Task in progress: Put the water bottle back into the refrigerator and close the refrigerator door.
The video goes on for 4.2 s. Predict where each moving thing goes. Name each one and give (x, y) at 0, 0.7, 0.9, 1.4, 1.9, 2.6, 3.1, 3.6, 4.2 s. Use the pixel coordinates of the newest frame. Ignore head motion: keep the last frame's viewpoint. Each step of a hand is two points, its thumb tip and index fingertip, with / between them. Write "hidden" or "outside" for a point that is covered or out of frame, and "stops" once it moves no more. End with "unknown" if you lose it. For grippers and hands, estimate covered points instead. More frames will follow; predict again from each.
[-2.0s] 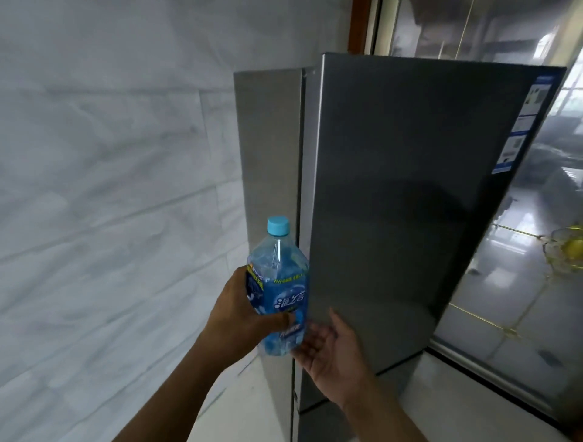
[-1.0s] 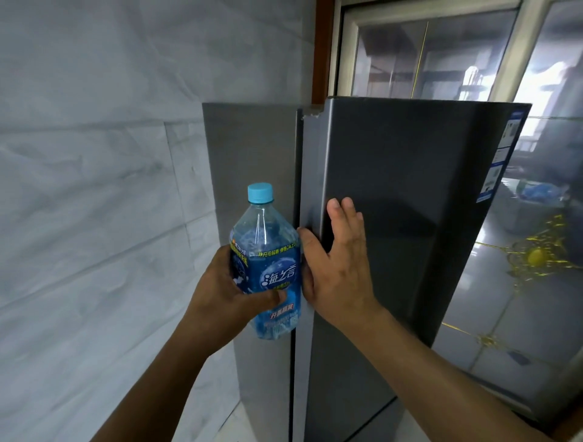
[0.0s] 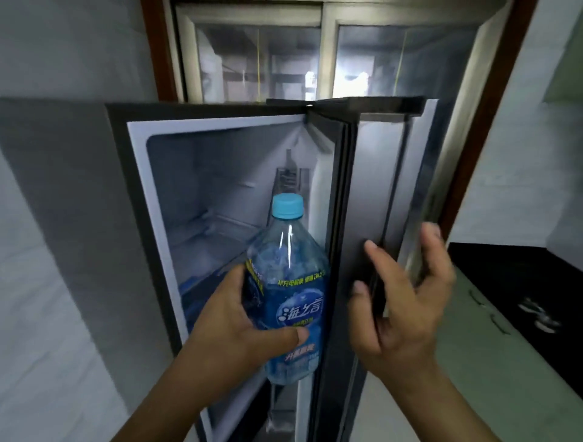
blue water bottle: (288, 292) (312, 265) (330, 248) (329, 233) (266, 206) (232, 204) stops
dark gray refrigerator door: (369, 260) (425, 240) (433, 228) (428, 212) (392, 193) (372, 182) (375, 183) (393, 188) (434, 202)
left hand: (301, 343)/(278, 277) (338, 305)/(304, 253) (359, 281)/(319, 240) (347, 253)/(322, 226) (276, 220)/(266, 200) (247, 211)/(230, 200) (244, 212)/(227, 197) (334, 170)/(332, 161) (455, 205)/(437, 196)
right hand: (366, 274)/(368, 236) (367, 223)/(371, 231) (418, 214)/(422, 229) (354, 188)/(366, 186) (325, 183)/(338, 181) (332, 183)/(341, 182) (330, 183)/(341, 181) (341, 176)/(343, 178) (542, 191)/(548, 187)

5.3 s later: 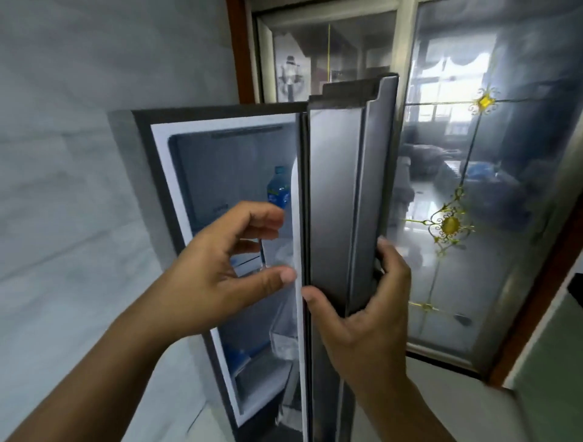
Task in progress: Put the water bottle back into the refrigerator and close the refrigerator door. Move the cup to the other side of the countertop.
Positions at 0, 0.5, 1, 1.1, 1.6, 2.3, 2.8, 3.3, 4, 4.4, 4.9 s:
dark gray refrigerator door: (344, 246) (309, 241) (300, 242) (297, 243) (359, 340) stops
left hand: (295, 275)/(289, 217) (223, 221)/(194, 166) (225, 232)/(225, 214) (224, 248)/(222, 231) outside/(361, 428) unknown
right hand: (305, 289)/(377, 237) (186, 283)/(228, 222) (199, 280)/(217, 229) (214, 286)/(223, 240) outside unknown

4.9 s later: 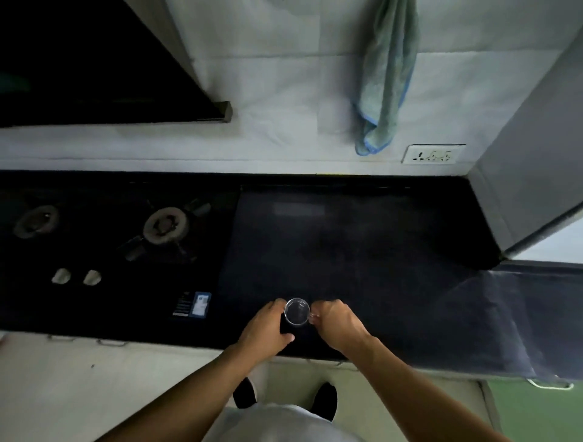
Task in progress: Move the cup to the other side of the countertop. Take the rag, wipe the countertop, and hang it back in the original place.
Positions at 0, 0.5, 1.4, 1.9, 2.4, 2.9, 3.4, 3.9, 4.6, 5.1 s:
small clear glass cup: (297, 312) (173, 327) outside outside outside outside outside outside stops
left hand: (294, 336)/(288, 310) (174, 346)/(162, 327) outside outside outside outside outside outside outside outside
right hand: (318, 316)/(316, 319) (190, 323)/(189, 328) outside outside outside outside outside outside outside outside

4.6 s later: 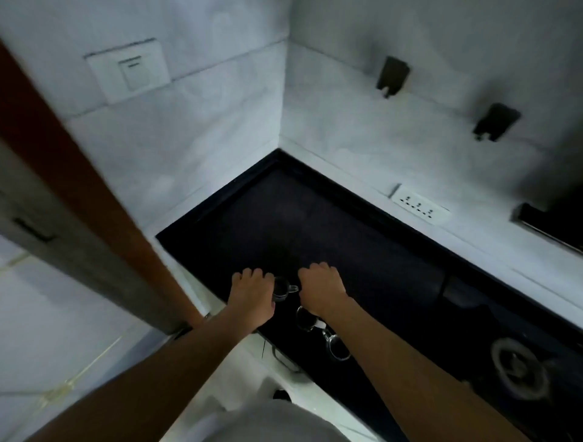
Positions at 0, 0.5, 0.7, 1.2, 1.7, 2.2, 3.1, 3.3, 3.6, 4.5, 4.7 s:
left hand: (274, 300)/(268, 281) (363, 376)/(363, 344) outside/(455, 439) outside outside outside outside outside outside outside outside
right hand: (302, 290)/(305, 278) (389, 403)/(402, 387) outside outside unknown

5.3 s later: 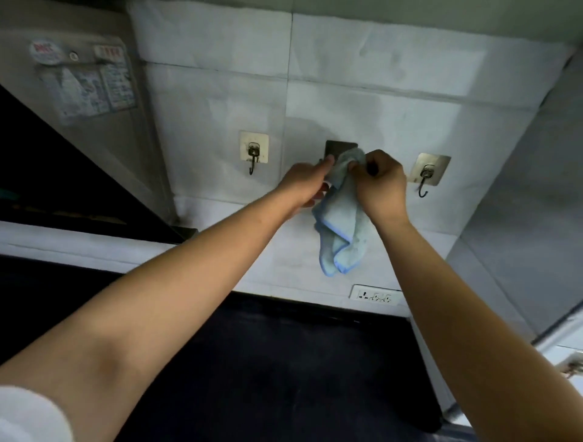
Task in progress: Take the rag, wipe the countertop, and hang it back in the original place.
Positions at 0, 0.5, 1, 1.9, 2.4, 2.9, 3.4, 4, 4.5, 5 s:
light blue dotted rag: (341, 214) (314, 259) (276, 363) (252, 430) (332, 400) (291, 398) outside outside outside outside
left hand: (334, 157)/(332, 182) (351, 193)/(354, 181) (237, 341)/(235, 339) outside/(235, 421) outside/(199, 440) outside/(200, 441) outside outside/(201, 441) outside outside
right hand: (356, 166)/(367, 176) (346, 203)/(347, 198) (309, 331)/(313, 334) outside/(232, 431) (321, 422)/(336, 399) (294, 406)/(292, 386) outside outside outside outside

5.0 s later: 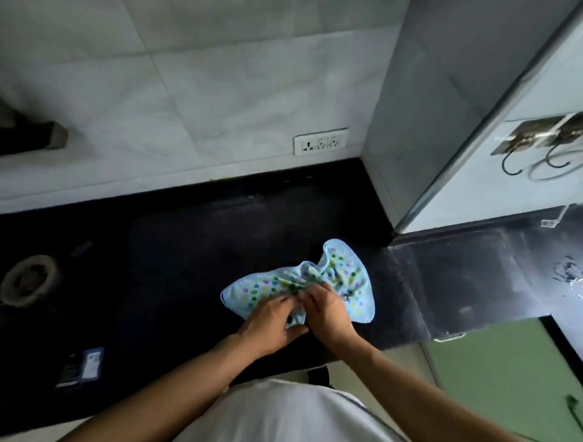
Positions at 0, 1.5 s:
light blue dotted rag: (305, 287) (228, 76)
left hand: (305, 325)/(302, 305) outside/(215, 3)
right hand: (302, 296)/(307, 307) outside

